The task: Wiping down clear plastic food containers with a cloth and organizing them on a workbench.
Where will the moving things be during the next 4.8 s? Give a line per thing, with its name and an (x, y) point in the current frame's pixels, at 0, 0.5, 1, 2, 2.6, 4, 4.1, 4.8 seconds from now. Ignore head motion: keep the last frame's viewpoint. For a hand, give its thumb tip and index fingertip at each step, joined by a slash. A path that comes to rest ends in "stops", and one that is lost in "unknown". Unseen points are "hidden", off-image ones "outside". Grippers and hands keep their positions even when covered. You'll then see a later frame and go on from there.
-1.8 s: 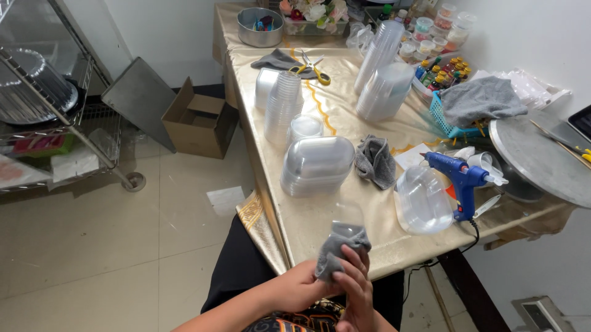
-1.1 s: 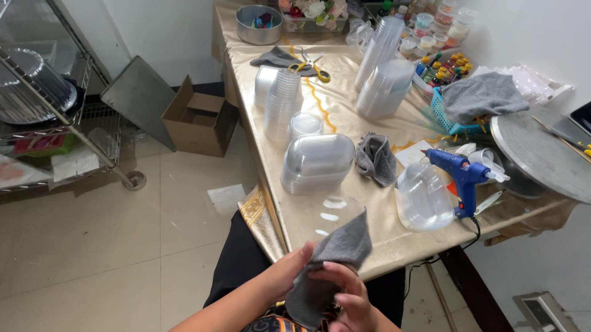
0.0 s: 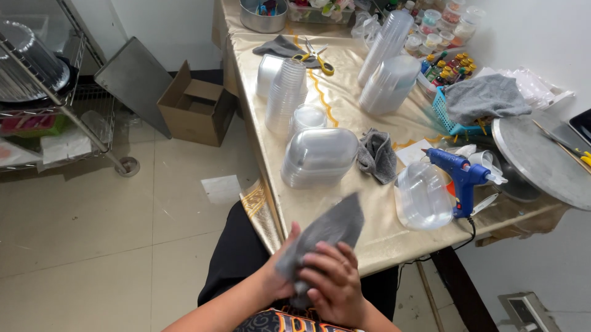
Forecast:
gray wiping cloth: (325, 236) (340, 244) (340, 232) (320, 275) (376, 239) (329, 218) stops
clear oval plastic container: hidden (314, 264) (321, 257) (332, 244) (358, 247) (428, 250) (456, 207) (432, 191)
left hand: (291, 226)/(332, 243) (289, 238)/(323, 259) (293, 237)/(329, 253) (299, 223)/(309, 229) (308, 246)/(323, 251) (314, 251)/(313, 236) stops
right hand: (313, 287)/(312, 262) (336, 258)/(338, 239) (309, 280)/(310, 262) (322, 287)/(320, 270) (397, 236)/(374, 224) (457, 243)/(452, 229) (486, 221)/(483, 231) (436, 201)/(439, 217)

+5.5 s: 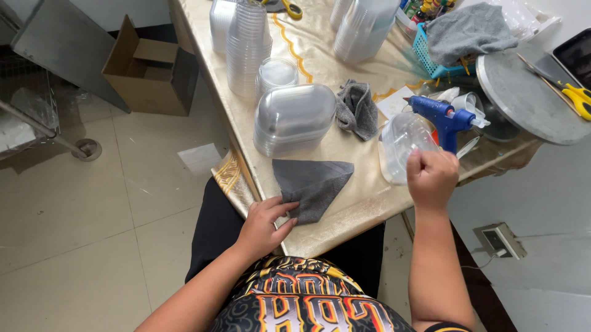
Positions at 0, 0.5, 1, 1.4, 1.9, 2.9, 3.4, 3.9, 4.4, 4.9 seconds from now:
clear oval plastic container: (412, 141) (434, 137) (411, 142) (411, 140) (404, 147) (365, 147) stops
stack of clear oval containers: (295, 113) (295, 113) (295, 113) (295, 113) (295, 113) (299, 94) (338, 145) (332, 177) (340, 187) (343, 188)
left hand: (293, 223)/(294, 206) (293, 223)/(294, 206) (293, 223)/(295, 207) (293, 222)/(295, 206) (294, 223)/(295, 207) (295, 223)/(298, 206) (293, 206)/(283, 176) (308, 210)/(312, 204) (320, 227)/(320, 217) (316, 229)/(316, 219)
right hand: (420, 150)/(423, 168) (432, 147)/(435, 168) (403, 156)/(409, 170) (402, 158)/(407, 170) (390, 129)/(400, 107) (315, 120)/(305, 59) (365, 122)/(333, 126) (337, 211)/(350, 166) (347, 225)/(362, 176) (346, 229)/(372, 169)

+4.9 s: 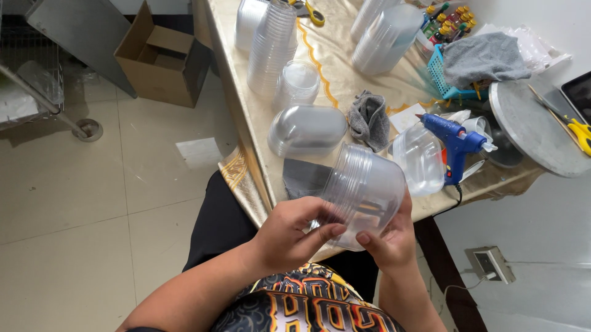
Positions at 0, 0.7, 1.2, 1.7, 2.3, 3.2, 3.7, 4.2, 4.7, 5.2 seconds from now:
stack of clear oval containers: (363, 194) (342, 196) (342, 195) (337, 192) (334, 200) (343, 207) (343, 202) (334, 196) (336, 197) (340, 197)
left hand: (340, 231)/(340, 222) (336, 226)/(337, 221) (337, 226)/(337, 220) (338, 228)/(337, 222) (330, 220)/(332, 214) (333, 226)/(335, 225) (335, 229)/(338, 225) (335, 234)/(333, 225) (336, 234)/(337, 221) (334, 229)/(340, 216)
right hand: (365, 234)/(392, 178) (345, 227)/(382, 170) (344, 226)/(378, 170) (337, 230)/(370, 175) (339, 227)/(373, 176) (346, 232)/(373, 174) (346, 234)/(371, 178) (337, 233)/(356, 181) (339, 230)/(349, 185) (340, 226)/(356, 183)

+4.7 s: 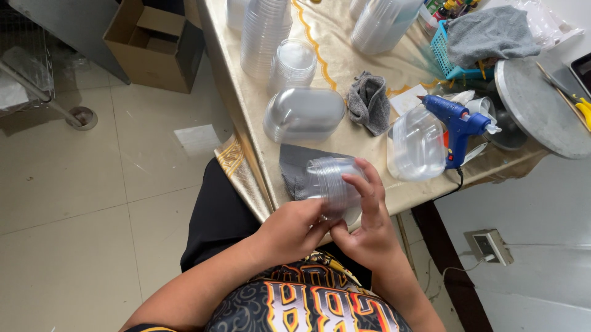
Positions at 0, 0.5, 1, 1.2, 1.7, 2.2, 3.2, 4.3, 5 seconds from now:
stack of clear oval containers: (335, 188) (339, 187) (334, 186) (336, 187) (332, 187) (331, 193) (329, 189) (332, 178) (329, 172)
left hand: (335, 227)/(335, 213) (332, 222)/(339, 208) (338, 218)/(335, 203) (337, 216)/(337, 201) (336, 212)/(332, 199) (335, 214)/(334, 197) (332, 206)/(323, 177) (338, 202)/(323, 173) (340, 206)/(321, 173)
right hand: (337, 222)/(348, 177) (338, 218)/(355, 174) (336, 220)/(353, 172) (333, 217)/(348, 176) (328, 211)/(348, 176) (333, 221)/(341, 172) (330, 218)/(350, 176) (340, 223)/(358, 172) (342, 217)/(352, 177)

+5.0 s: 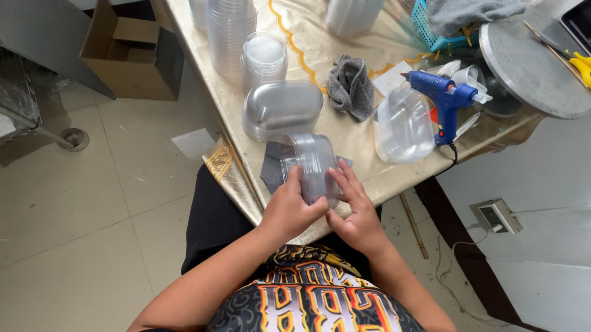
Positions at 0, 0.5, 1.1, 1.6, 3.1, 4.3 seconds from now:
stack of clear oval containers: (309, 168) (309, 167) (309, 167) (308, 167) (320, 191) (322, 185)
left hand: (324, 201)/(303, 170) (325, 203)/(305, 171) (326, 204)/(305, 172) (328, 208)/(311, 189) (317, 203)/(321, 189) (321, 208)/(317, 210)
right hand: (327, 212)/(332, 170) (329, 208)/(331, 169) (331, 201)/(331, 169) (330, 202)/(328, 161) (321, 231)/(332, 173) (319, 226)/(331, 182)

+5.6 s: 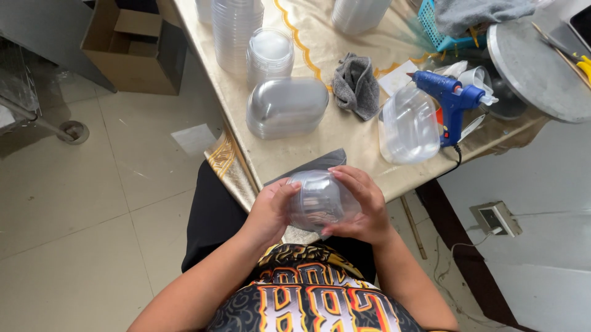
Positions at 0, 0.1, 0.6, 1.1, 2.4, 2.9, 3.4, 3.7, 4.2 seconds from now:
stack of clear oval containers: (319, 200) (321, 199) (319, 198) (317, 197) (319, 197) (325, 207) (327, 210) (328, 215) (330, 217)
left hand: (296, 183)/(310, 185) (297, 182)/(311, 184) (295, 183)/(306, 183) (290, 183)/(296, 164) (297, 183)/(299, 174) (313, 195)/(314, 171) (316, 199)/(317, 177) (320, 205)/(322, 183) (323, 208)/(322, 186)
right hand: (321, 232)/(334, 173) (323, 232)/(337, 173) (319, 232)/(335, 175) (316, 230)/(331, 172) (316, 230)/(333, 174) (319, 222)/(320, 189) (323, 218)/(326, 192) (321, 230)/(327, 197) (325, 237)/(329, 201)

